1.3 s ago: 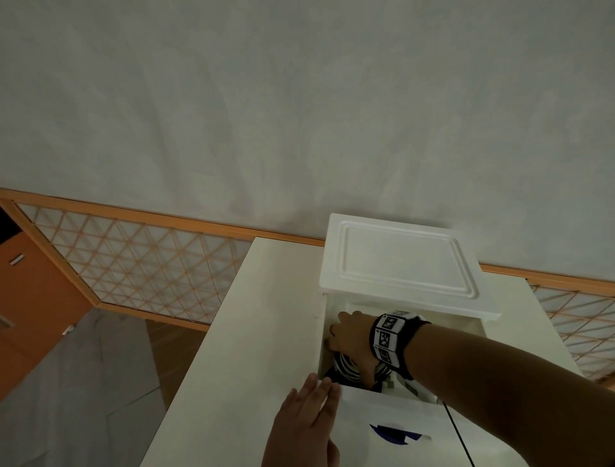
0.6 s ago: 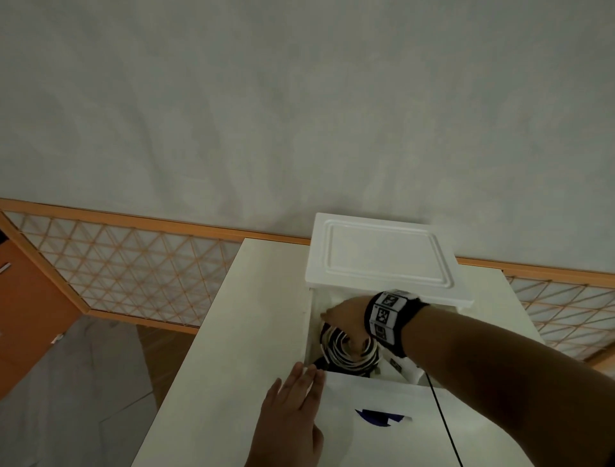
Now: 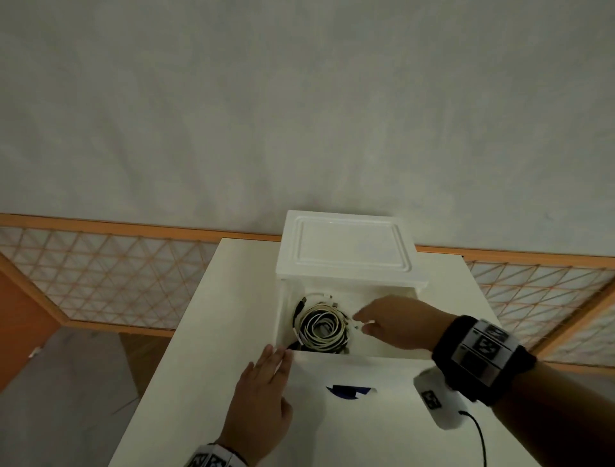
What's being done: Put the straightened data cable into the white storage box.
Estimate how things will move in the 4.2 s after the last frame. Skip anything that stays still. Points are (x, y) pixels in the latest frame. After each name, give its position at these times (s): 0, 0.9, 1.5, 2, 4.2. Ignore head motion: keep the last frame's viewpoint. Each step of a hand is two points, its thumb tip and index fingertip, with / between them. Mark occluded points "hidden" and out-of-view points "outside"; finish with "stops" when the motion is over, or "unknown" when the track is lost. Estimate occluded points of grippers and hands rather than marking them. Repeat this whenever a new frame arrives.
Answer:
coiled white data cable: (323, 326) (316, 335) (316, 336) (314, 335) (311, 324)
left hand: (282, 422)/(289, 363) (280, 398)/(294, 356) (278, 397)/(296, 357) (281, 389)/(296, 359) (285, 377)/(300, 376)
right hand: (360, 321)/(348, 312) (307, 324)/(307, 324) (306, 329)/(298, 324) (309, 325)/(298, 306) (320, 340)/(306, 335)

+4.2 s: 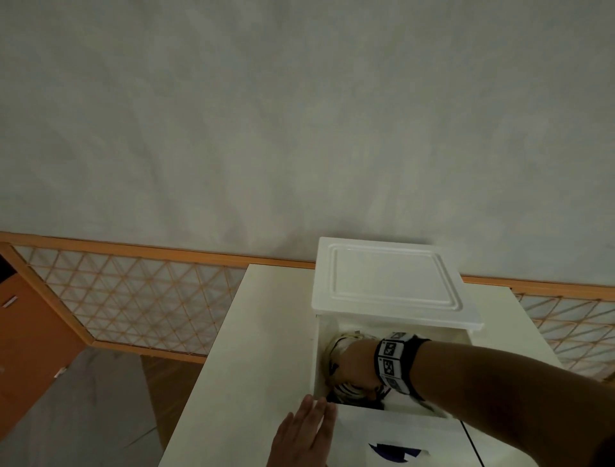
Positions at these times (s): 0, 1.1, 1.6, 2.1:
coiled white data cable: (351, 368) (366, 341) stops
white storage box drawer: (394, 393) (404, 384) (396, 354) (395, 345)
left hand: (328, 436)/(343, 434) (322, 416)/(320, 421) (328, 368)/(335, 362) (356, 362)/(309, 344)
right hand: (361, 388)/(344, 379) (539, 403)/(468, 407) (510, 368)/(457, 362) (453, 348)/(453, 351)

